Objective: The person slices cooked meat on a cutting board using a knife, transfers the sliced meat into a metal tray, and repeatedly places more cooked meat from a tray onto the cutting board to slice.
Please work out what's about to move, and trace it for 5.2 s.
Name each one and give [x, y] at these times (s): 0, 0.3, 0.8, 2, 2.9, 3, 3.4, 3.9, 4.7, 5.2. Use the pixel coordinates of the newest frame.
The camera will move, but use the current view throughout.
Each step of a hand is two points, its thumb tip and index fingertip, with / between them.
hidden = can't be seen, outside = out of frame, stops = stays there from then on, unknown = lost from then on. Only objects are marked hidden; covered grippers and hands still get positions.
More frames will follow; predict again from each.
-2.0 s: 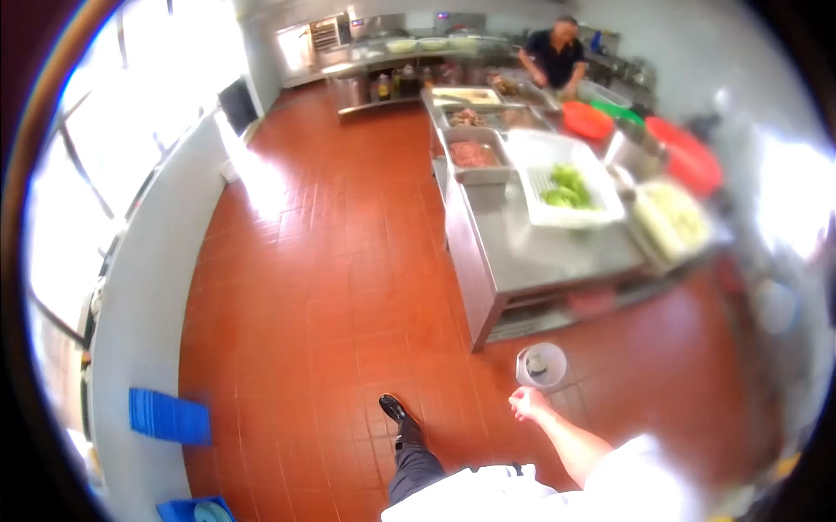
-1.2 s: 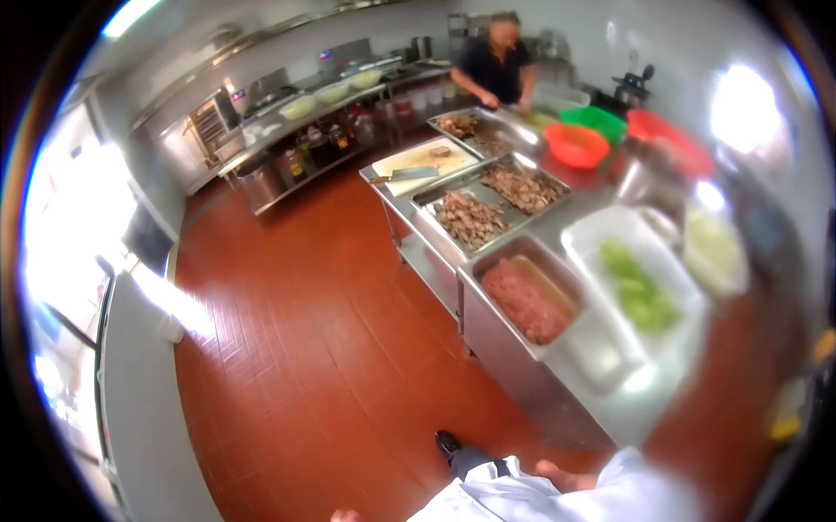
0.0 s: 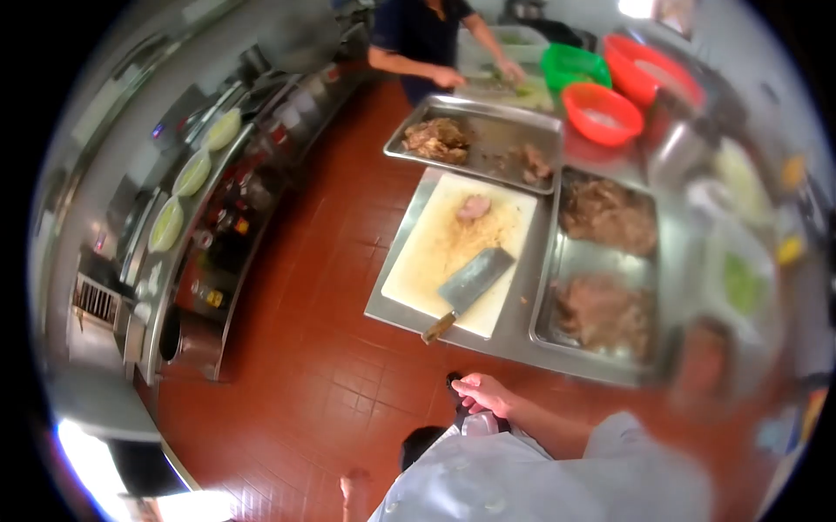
cleaver with wooden handle: [472, 283] [472, 283] [475, 281] [478, 285] [468, 271] [469, 271] [467, 261] [452, 252] [465, 259] [462, 251]
small piece of cooked meat: [474, 207] [474, 207] [474, 207] [455, 229] [448, 242] [448, 242] [449, 244] [448, 245] [451, 253] [450, 256]
left hand: [367, 476]/[365, 481] [333, 395]/[336, 403] [401, 216]/[405, 208] [456, 222]/[460, 224] [440, 242]/[450, 234] [440, 242]/[450, 233] [440, 245]/[452, 238] [442, 245]/[458, 243] [436, 247]/[450, 238] [443, 254]/[461, 252]
right hand: [452, 383]/[456, 391] [445, 337]/[452, 348] [435, 313]/[464, 316] [435, 304]/[453, 310] [430, 295]/[448, 303] [431, 295]/[447, 303] [440, 287]/[447, 297] [429, 287]/[438, 291] [442, 293]/[451, 297] [444, 288]/[450, 294]

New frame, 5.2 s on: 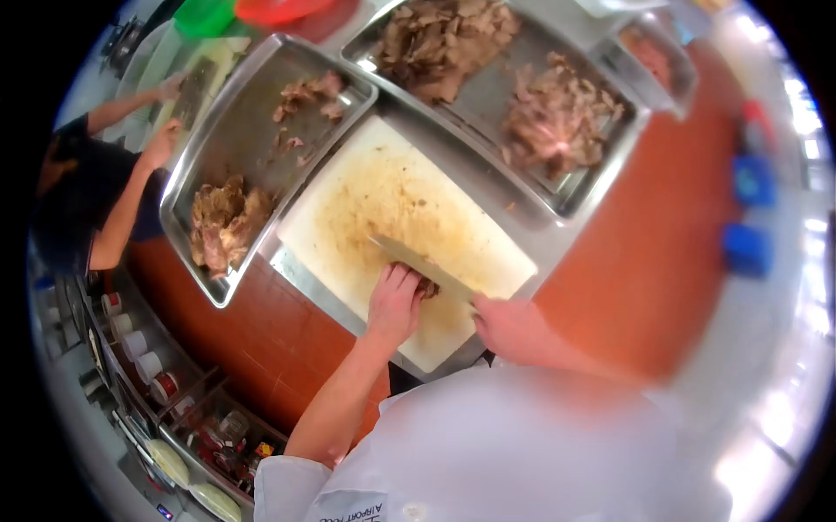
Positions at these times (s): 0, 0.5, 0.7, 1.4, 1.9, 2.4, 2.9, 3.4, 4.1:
cleaver with wooden handle: [426, 270] [425, 272] [407, 259] [391, 238] [387, 253] [392, 257] [417, 273] [431, 283] [393, 260]
left hand: [416, 294]/[425, 271] [416, 291]/[421, 269] [416, 297]/[422, 274] [415, 294]/[421, 276] [414, 294]/[418, 277] [413, 297]/[416, 281] stops
right hand: [477, 317]/[485, 311] [486, 322]/[490, 312] [463, 305]/[467, 297] [443, 284]/[449, 276] [446, 292]/[449, 283] [451, 301]/[454, 291] [470, 312]/[474, 301] [481, 327]/[485, 314] [449, 298]/[450, 288]

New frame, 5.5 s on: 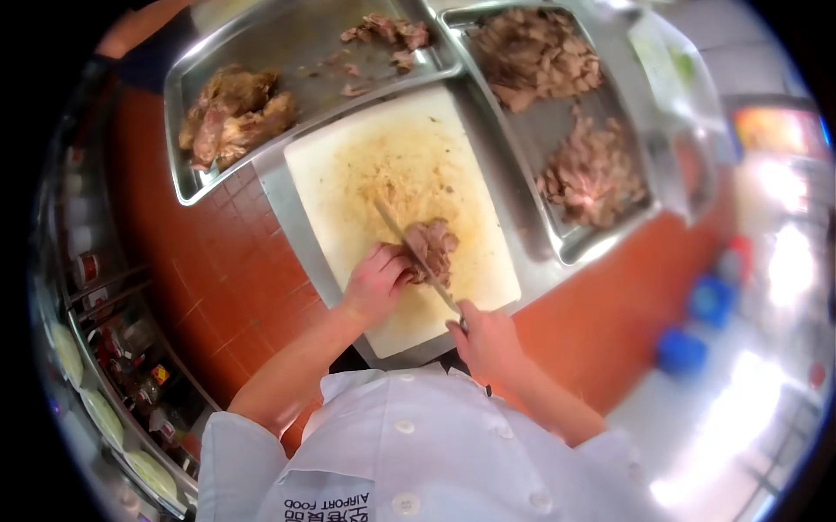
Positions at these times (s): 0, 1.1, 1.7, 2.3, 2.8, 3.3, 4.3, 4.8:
cleaver with wooden handle: [417, 257] [413, 250] [414, 266] [414, 272] [406, 257] [400, 240] [376, 219] [370, 221]
left hand: [407, 274]/[410, 264] [403, 277]/[406, 267] [401, 277]/[405, 269] [399, 276]/[403, 269] [396, 281]/[399, 273] [396, 279]/[400, 271] [393, 281]/[398, 273] [390, 285]/[393, 276]
right hand: [454, 324]/[463, 314] [444, 319]/[454, 308] [447, 334]/[458, 323] [446, 341]/[457, 331] [437, 327]/[448, 314] [425, 309]/[436, 297] [416, 287]/[421, 276] [410, 291]/[414, 281]

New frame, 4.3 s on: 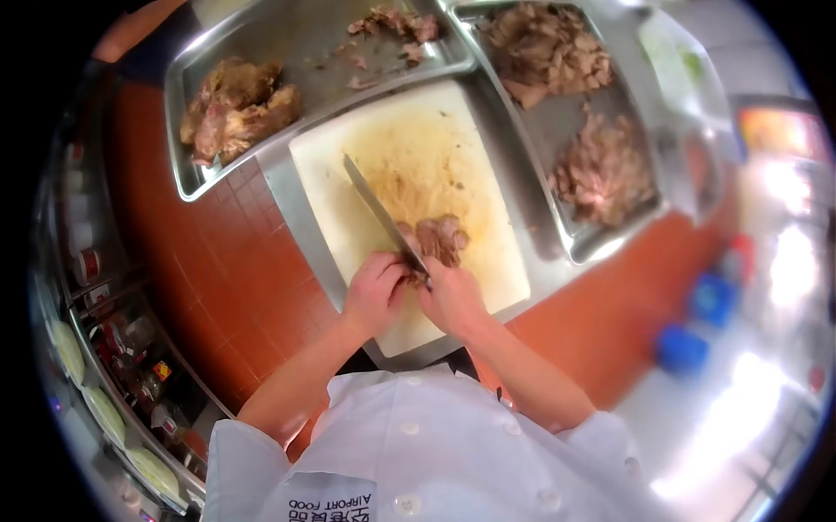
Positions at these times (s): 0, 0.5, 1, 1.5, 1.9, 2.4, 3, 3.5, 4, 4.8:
cleaver with wooden handle: [384, 215] [378, 218] [374, 222] [371, 222] [386, 251] [392, 258] [370, 234] [371, 239] [488, 255] [432, 247]
small piece of cooked meat: [411, 275] [406, 277] [402, 275] [398, 276] [395, 275] [392, 275] [392, 277] [390, 274] hidden hidden
left hand: [401, 279]/[407, 272] [399, 283]/[402, 274] [400, 285]/[402, 276] [400, 285]/[399, 276] [397, 285]/[398, 276] [393, 283]/[396, 276] [393, 284]/[394, 278] [386, 281]/[390, 277] [412, 289]/[404, 231] [446, 251]/[444, 218]
right hand: [425, 286]/[430, 274] [419, 290]/[424, 279] [415, 288]/[420, 278] [410, 288]/[416, 277] [426, 316]/[432, 306] [431, 324]/[436, 316] [411, 304]/[419, 299] [410, 303]/[418, 297] [480, 326]/[477, 318] [423, 320]/[427, 329]

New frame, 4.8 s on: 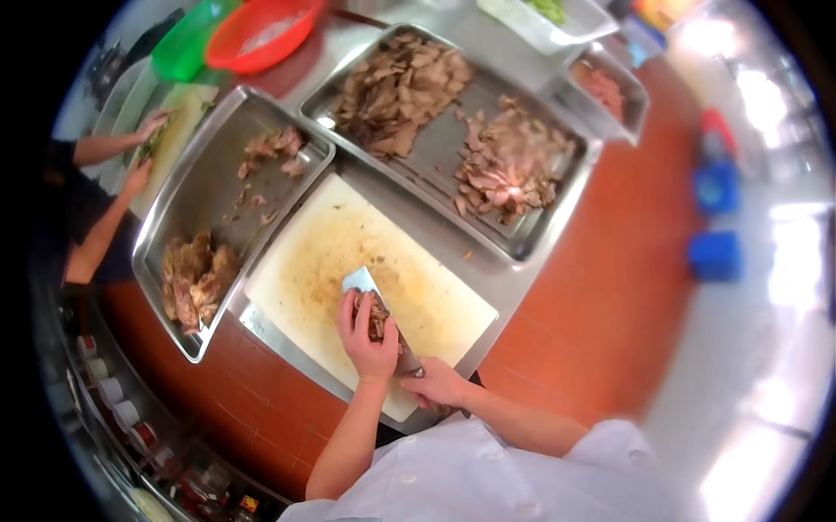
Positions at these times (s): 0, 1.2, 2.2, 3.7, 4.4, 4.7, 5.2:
cleaver with wooden handle: [381, 320] [476, 261] [429, 288] [412, 331] [414, 321] [409, 319] [355, 313]
browned chunk of cooked meat: hidden hidden [185, 310] [400, 331] [401, 330] [401, 334] [386, 335]
dark cut piece of cooked meat: hidden hidden hidden [406, 330] [401, 308] [390, 309] [391, 319]
left hand: [389, 320]/[370, 296] [415, 249]/[410, 235] [179, 293]/[177, 286] [407, 353]/[386, 334] [408, 344]/[389, 335] [407, 345]/[389, 337] [398, 345]/[380, 337]
right hand: [402, 382]/[410, 387] [484, 314]/[487, 322] [449, 339]/[459, 340] [453, 378]/[466, 378] [466, 364]/[475, 365] [470, 346]/[478, 345] [422, 334]/[426, 328]

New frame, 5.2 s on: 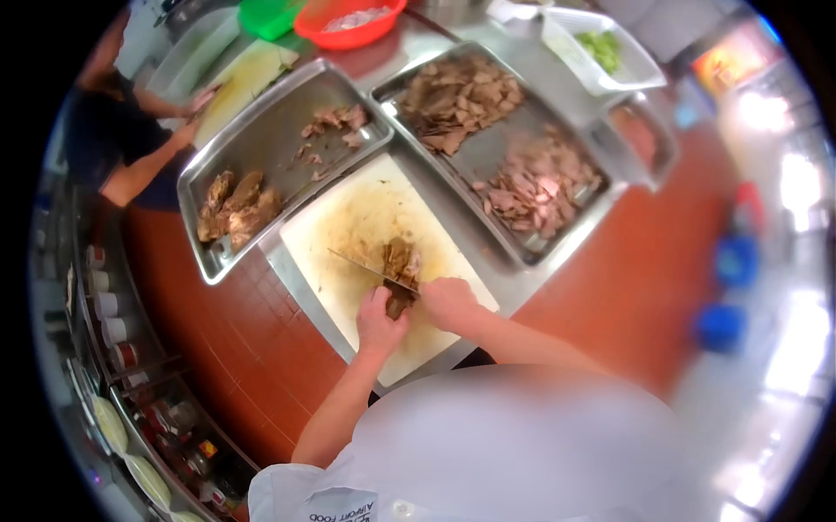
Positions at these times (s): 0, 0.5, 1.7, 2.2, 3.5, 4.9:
cleaver with wooden handle: [376, 271] [437, 312] [425, 283] [398, 241] [431, 301] [404, 306]
browned chunk of cooked meat: [397, 299] [343, 282] [345, 255] stops
dark cut piece of cooked meat: [401, 260] [401, 260] [420, 285] [409, 282] [409, 317] [395, 314]
left hand: [405, 310]/[391, 298] [355, 290]/[337, 276] [416, 297]/[407, 276] [416, 295]/[409, 280] [390, 319]/[379, 317] [405, 317]/[402, 310]
right hand: [429, 305]/[434, 302] [482, 347]/[486, 346] [454, 335]/[460, 334] [426, 290]/[432, 284] [466, 346]/[474, 348] [450, 342]/[453, 338]

